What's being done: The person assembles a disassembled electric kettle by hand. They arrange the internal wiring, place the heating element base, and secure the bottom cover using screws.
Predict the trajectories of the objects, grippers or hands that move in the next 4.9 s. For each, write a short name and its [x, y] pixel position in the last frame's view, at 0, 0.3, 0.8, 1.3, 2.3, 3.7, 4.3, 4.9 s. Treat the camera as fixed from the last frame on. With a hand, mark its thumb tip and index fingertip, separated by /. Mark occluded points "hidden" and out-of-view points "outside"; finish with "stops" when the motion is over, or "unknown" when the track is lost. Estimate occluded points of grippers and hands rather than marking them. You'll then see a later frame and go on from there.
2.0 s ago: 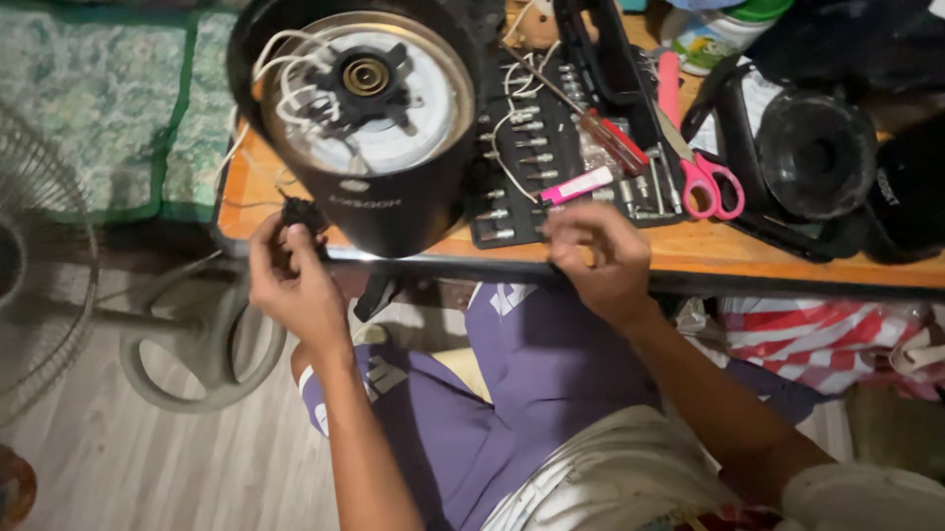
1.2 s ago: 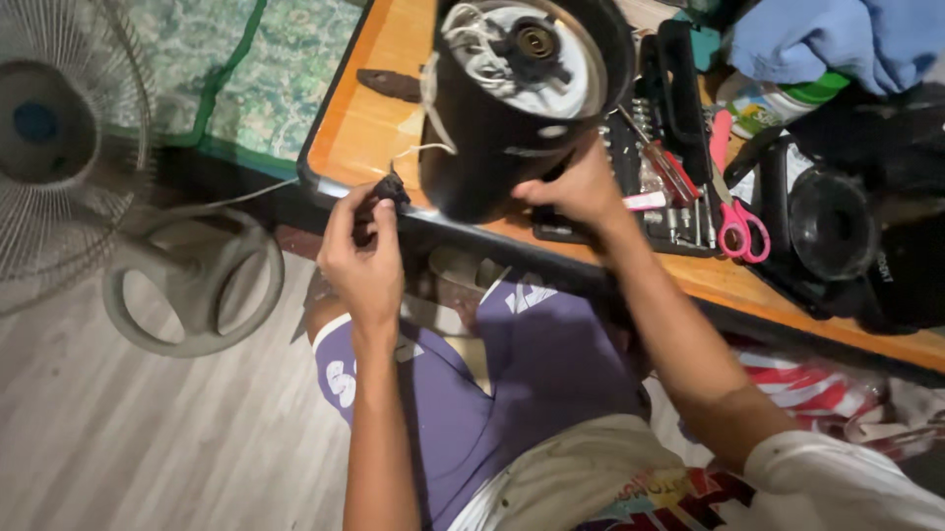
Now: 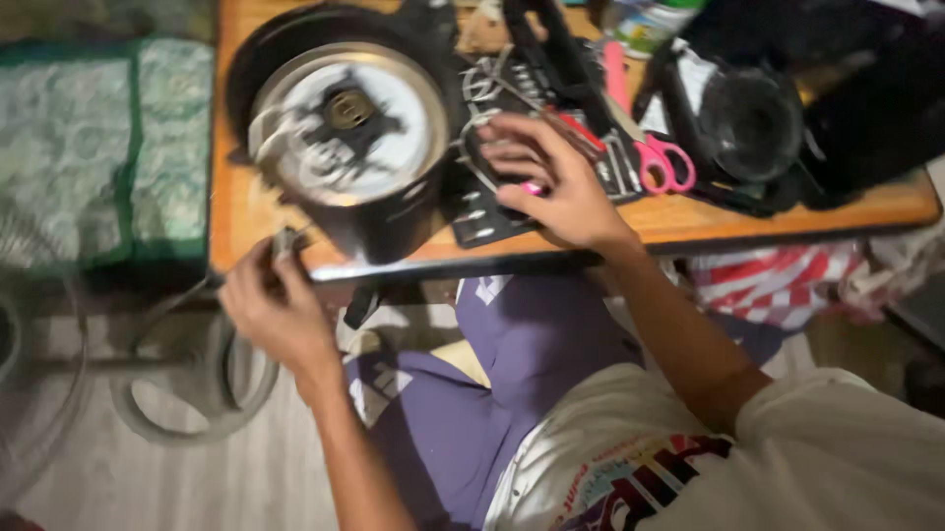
black round cover with small sticker: [749, 124] [749, 124] [749, 124] [749, 124] [835, 179] [832, 124] [911, 222] outside
small black wired switch: [288, 242] [266, 279] [314, 248] hidden hidden hidden hidden hidden
left hand: [287, 258]/[270, 243] [302, 259]/[281, 247] [351, 233]/[329, 204] [573, 288]/[576, 269] [736, 250]/[744, 241] [700, 252]/[706, 244] [781, 227]/[791, 214] [830, 218]/[854, 213]
right hand: [502, 197]/[503, 133] [633, 193]/[627, 180] [655, 173]/[655, 154] [713, 191]/[719, 183] [887, 226]/[874, 236] [864, 190]/[870, 198] outside outside

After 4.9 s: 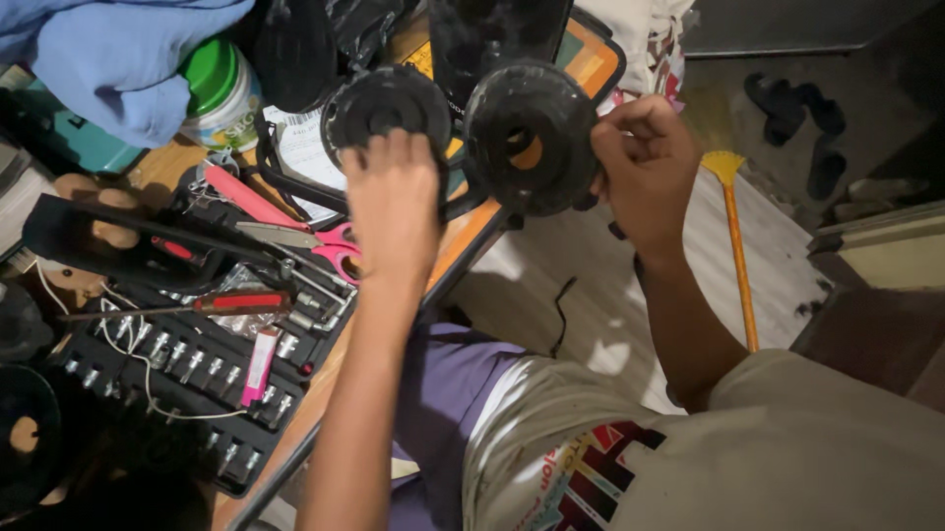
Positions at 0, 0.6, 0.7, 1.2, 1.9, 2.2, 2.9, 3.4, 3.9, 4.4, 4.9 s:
black round kettle bottom cover: [384, 121] [152, 215] [152, 248] [218, 361] outside outside outside outside outside outside outside
black round cover with small sticker: [530, 139] [384, 106] [379, 126] [355, 151] [314, 196] stops
left hand: [414, 178]/[420, 158] [93, 314]/[86, 320] [91, 346]/[79, 349] outside outside outside outside outside outside outside outside
right hand: [599, 126]/[610, 130] [429, 121]/[433, 117] [409, 175]/[405, 161] [337, 248]/[311, 196] outside outside outside unknown

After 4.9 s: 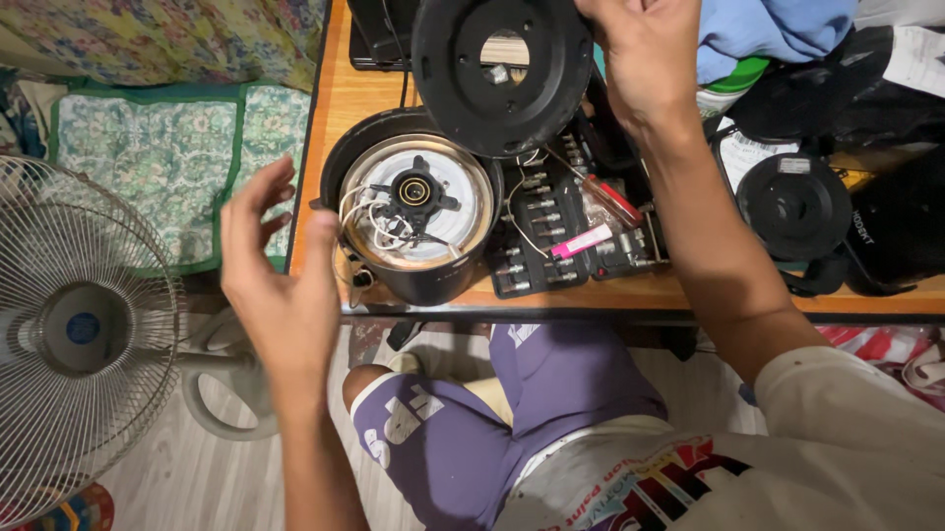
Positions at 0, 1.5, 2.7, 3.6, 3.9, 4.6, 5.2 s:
black round kettle bottom cover: [502, 62] [449, 113] [402, 175] [369, 246] [382, 224] [411, 173] [409, 164]
left hand: [329, 210]/[285, 168] [339, 144]/[365, 109] [436, 253]/[296, 170] [429, 293]/[366, 235] [453, 253]/[417, 190] [372, 232]/[336, 187] [343, 151]/[324, 158]
right hand: outside/[606, 17] [476, 4]/outside [488, 225]/[425, 88] [441, 280]/[402, 231] [330, 363]/[292, 324] [490, 217]/[466, 138] [462, 133]/[443, 97]

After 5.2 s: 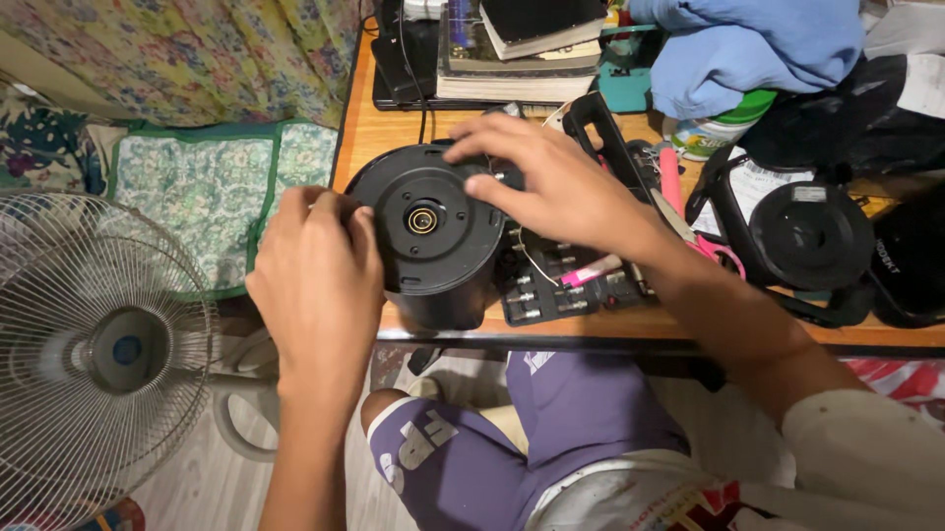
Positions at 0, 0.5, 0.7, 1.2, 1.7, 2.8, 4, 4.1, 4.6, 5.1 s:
black electric kettle body: [428, 243] [428, 243] [428, 243] [428, 243] [428, 243] [428, 243] [428, 243] [428, 243] [416, 219] [418, 210]
black round kettle bottom cover: [422, 218] [423, 220] [416, 219] [417, 228] [412, 213] [407, 203] [423, 217] stops
left hand: [362, 209]/[345, 215] [383, 203]/[340, 211] [374, 205]/[333, 212] [359, 201]/[334, 224] [338, 224]/[336, 223] [413, 299]/[300, 192] [427, 294]/[334, 194] [425, 295]/[331, 194] [427, 297]/[331, 196] [432, 298]/[328, 197]
right hand: [471, 189]/[453, 157] [431, 171]/[446, 146] [417, 171]/[436, 144] [426, 169]/[433, 146] [513, 217]/[497, 204] [521, 217]/[497, 199] [512, 223]/[470, 133] [513, 224]/[469, 133] [514, 227]/[467, 163] [512, 221]/[468, 172]

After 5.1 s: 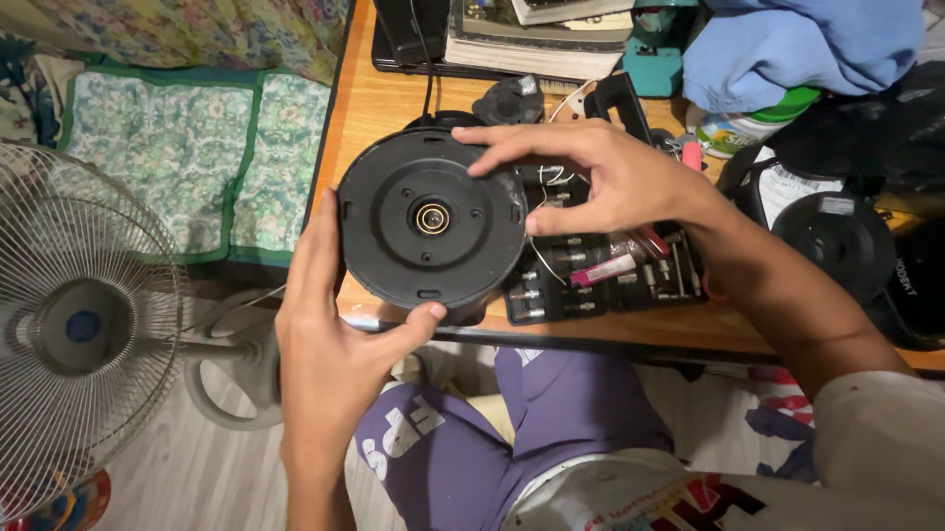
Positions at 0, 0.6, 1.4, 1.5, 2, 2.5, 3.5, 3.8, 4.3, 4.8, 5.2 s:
black electric kettle body: [433, 233] [441, 235] [458, 292] [458, 295] [460, 319] [455, 312] [478, 311] [484, 309] [485, 322] [488, 320] [465, 327]
black round kettle bottom cover: [431, 218] [443, 229] [458, 288] [458, 291] [460, 317] [455, 307] [477, 306] [483, 306] [484, 320] [488, 317] [461, 324]
left hand: [433, 310]/[321, 189] [447, 330]/[334, 205] [466, 391]/[355, 296] [469, 392]/[360, 305] [459, 425]/[341, 310] [453, 413]/[369, 322] [464, 414]/[381, 315] [469, 420]/[385, 309] [466, 425]/[387, 323] [469, 427]/[400, 313] [509, 434]/[382, 324]
right hand: [529, 230]/[484, 171] [544, 251]/[505, 207] [564, 316]/[515, 264] [567, 321]/[518, 250] [556, 393]/[512, 267] [543, 383]/[496, 245] [521, 386]/[487, 226] [527, 385]/[481, 232] [522, 401]/[504, 244] [521, 400]/[510, 238] [488, 414]/[494, 246]

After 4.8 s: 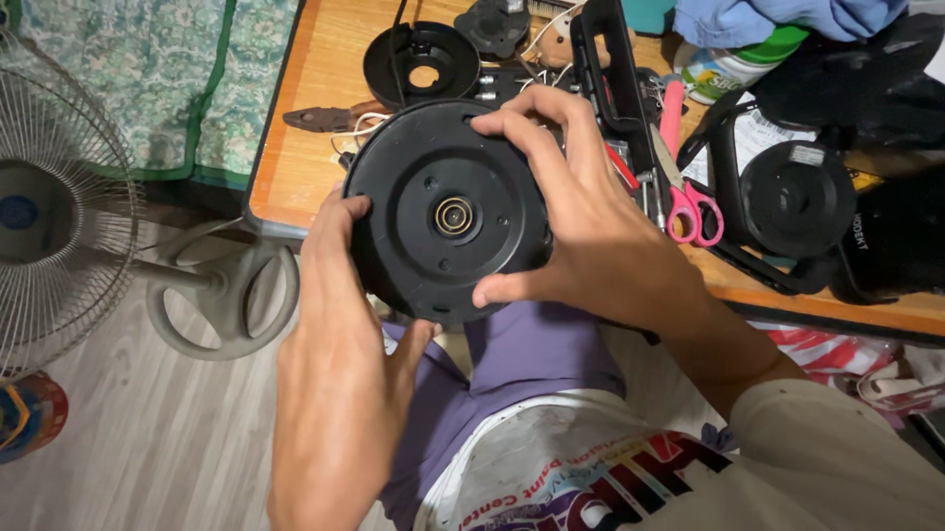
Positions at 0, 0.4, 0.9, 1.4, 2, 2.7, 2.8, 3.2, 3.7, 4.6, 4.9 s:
black electric kettle body: [450, 215] [458, 214] [491, 203] [413, 173] [305, 164] [316, 151] [304, 149] [299, 151] [307, 170] stops
black round kettle bottom cover: [450, 212] [452, 212] [467, 249] [385, 163] [294, 133] [307, 121] [292, 123] [290, 122] [303, 134] stops
small metal screw: hidden hidden hidden hidden hidden hidden hidden hidden hidden [446, 285] [431, 260]
left hand: [425, 330]/[350, 193] [467, 342]/[332, 212] [473, 350]/[290, 280] [412, 255]/[234, 137] [379, 213]/[194, 83] [377, 218]/[202, 76] [367, 217]/[188, 85] [359, 225]/[180, 97] [357, 277]/[194, 243] [430, 302]/[422, 284] [354, 267]/[354, 258]
right hand: [481, 307]/[480, 122] [446, 321]/[462, 130] [419, 341]/[412, 197] [406, 155]/[374, 78] [482, 125]/[477, 117] [512, 116]/[507, 103] [523, 126]/[514, 118] [452, 205]/[455, 195] [446, 228]/[458, 227] [446, 301]/[440, 282] [448, 261]/[442, 252]

